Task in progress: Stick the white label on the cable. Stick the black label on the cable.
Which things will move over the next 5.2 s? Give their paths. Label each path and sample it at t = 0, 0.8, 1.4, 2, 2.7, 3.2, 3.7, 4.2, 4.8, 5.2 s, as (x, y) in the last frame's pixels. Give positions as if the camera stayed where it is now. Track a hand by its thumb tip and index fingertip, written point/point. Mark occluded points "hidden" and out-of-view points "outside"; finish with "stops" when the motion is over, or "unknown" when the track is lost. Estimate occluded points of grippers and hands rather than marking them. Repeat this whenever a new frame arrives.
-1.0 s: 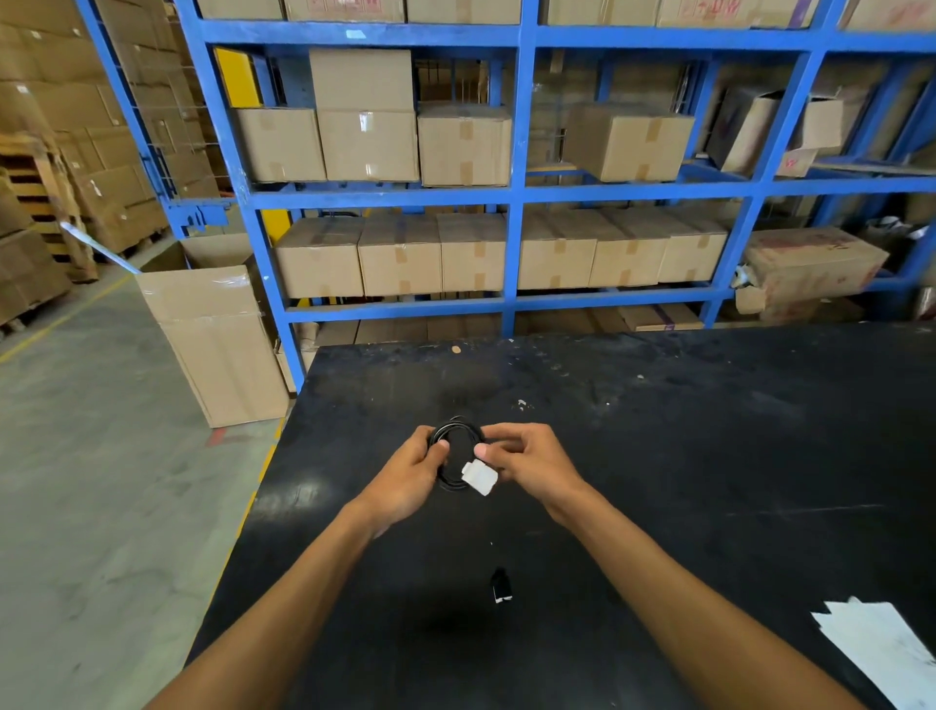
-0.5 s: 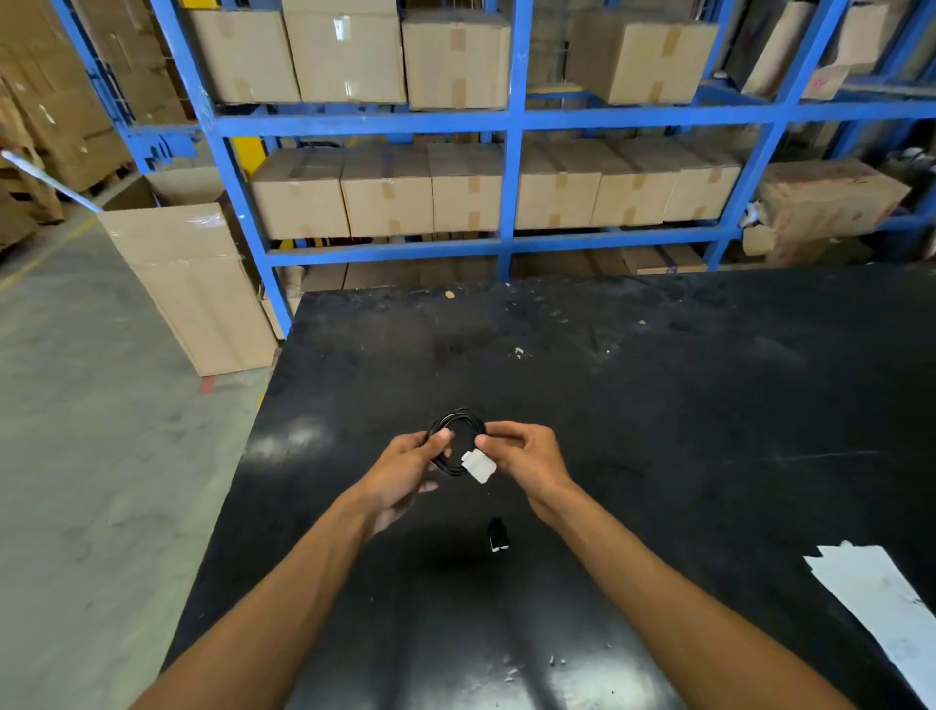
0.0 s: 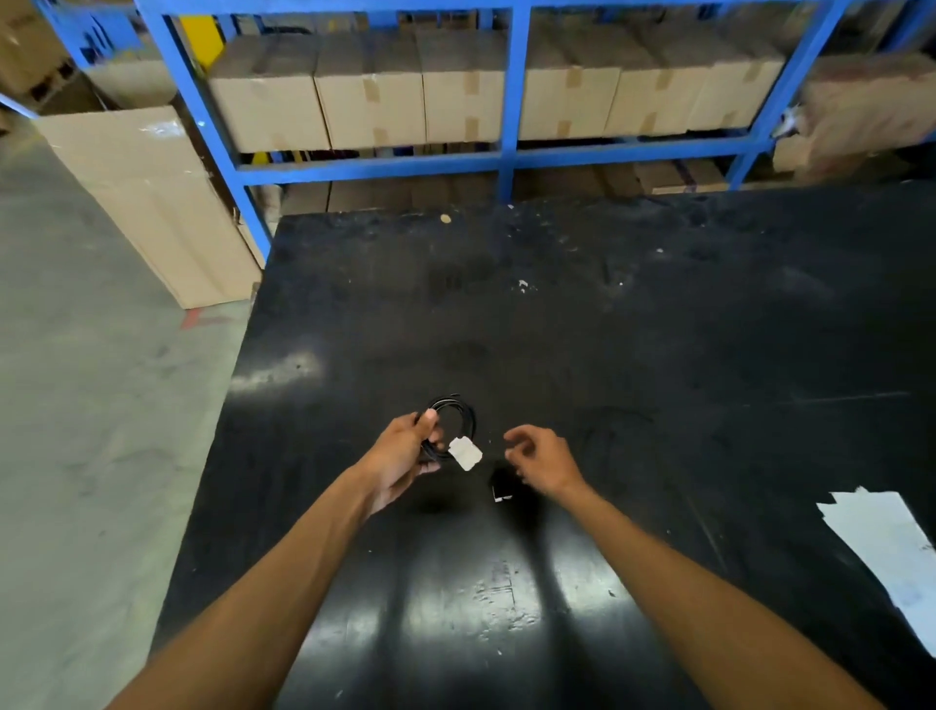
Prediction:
coiled black cable with white tag: (449, 429) (446, 457) (439, 456) (435, 454) (438, 451) (444, 463) (440, 466) (437, 458) (444, 398) (434, 377)
small black label with white backing: (502, 485) (493, 488) (485, 481) (481, 483) (484, 483) (488, 494) (491, 491) (480, 452) (475, 334) (436, 368)
left hand: (434, 412)/(434, 432) (433, 438)/(434, 454) (426, 439)/(425, 454) (424, 437)/(424, 454) (425, 433)/(425, 450) (431, 443)/(431, 460) (428, 446)/(429, 462) (423, 438)/(425, 459) (423, 376)/(427, 405) (410, 353)/(434, 372)
right hand: (513, 453)/(507, 442) (501, 475)/(495, 476) (497, 475)/(490, 470) (509, 481)/(480, 475) (512, 487)/(484, 486) (529, 492)/(480, 487) (506, 516)/(483, 488) (503, 462)/(496, 448) (497, 320)/(496, 294) (460, 326)/(450, 293)

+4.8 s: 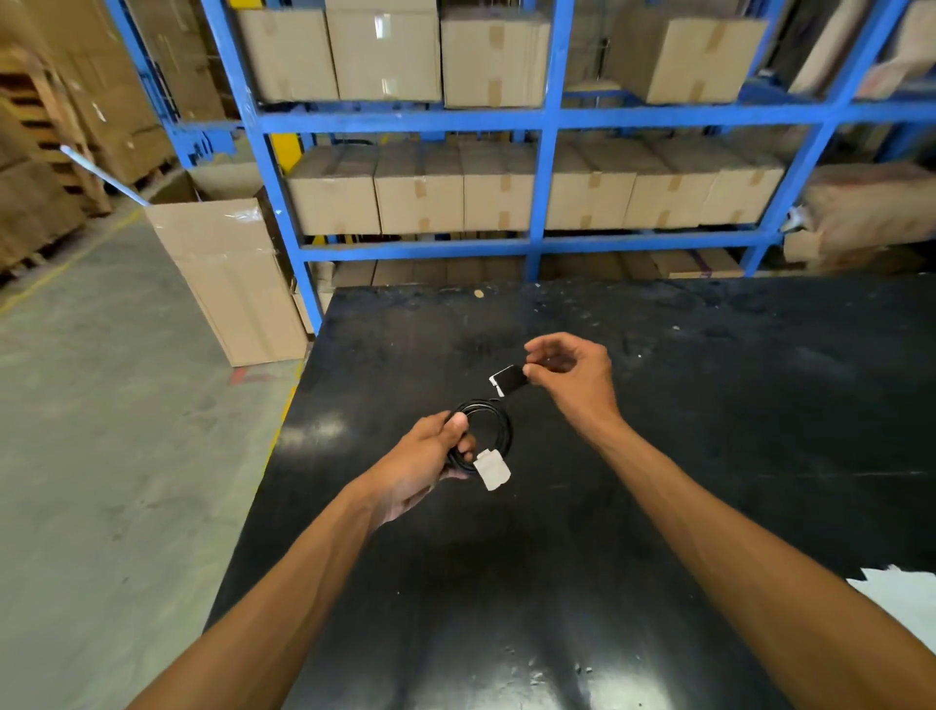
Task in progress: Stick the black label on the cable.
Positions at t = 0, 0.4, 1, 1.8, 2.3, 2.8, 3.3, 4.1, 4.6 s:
coiled black cable with white tag: (481, 433) (476, 410) (486, 407) (479, 395) (471, 392) (467, 403) (468, 404) (458, 420) (452, 485)
small black label with white backing: (509, 381) (480, 397) (492, 381) (486, 367) (479, 375) (474, 376) (476, 366) (471, 386) (464, 457)
left hand: (464, 414)/(467, 438) (459, 389)/(476, 406) (467, 379)/(488, 398) (463, 369)/(475, 399) (456, 362)/(477, 388) (450, 373)/(466, 394) (451, 374)/(453, 401) (442, 390)/(455, 414) (431, 471)/(444, 474)
right hand: (527, 372)/(526, 351) (498, 371)/(491, 345) (489, 365)/(471, 336) (480, 350)/(481, 326) (470, 400)/(475, 358) (470, 369)/(471, 368) (480, 354)/(500, 344) (471, 387)/(502, 370) (464, 472)/(471, 453)

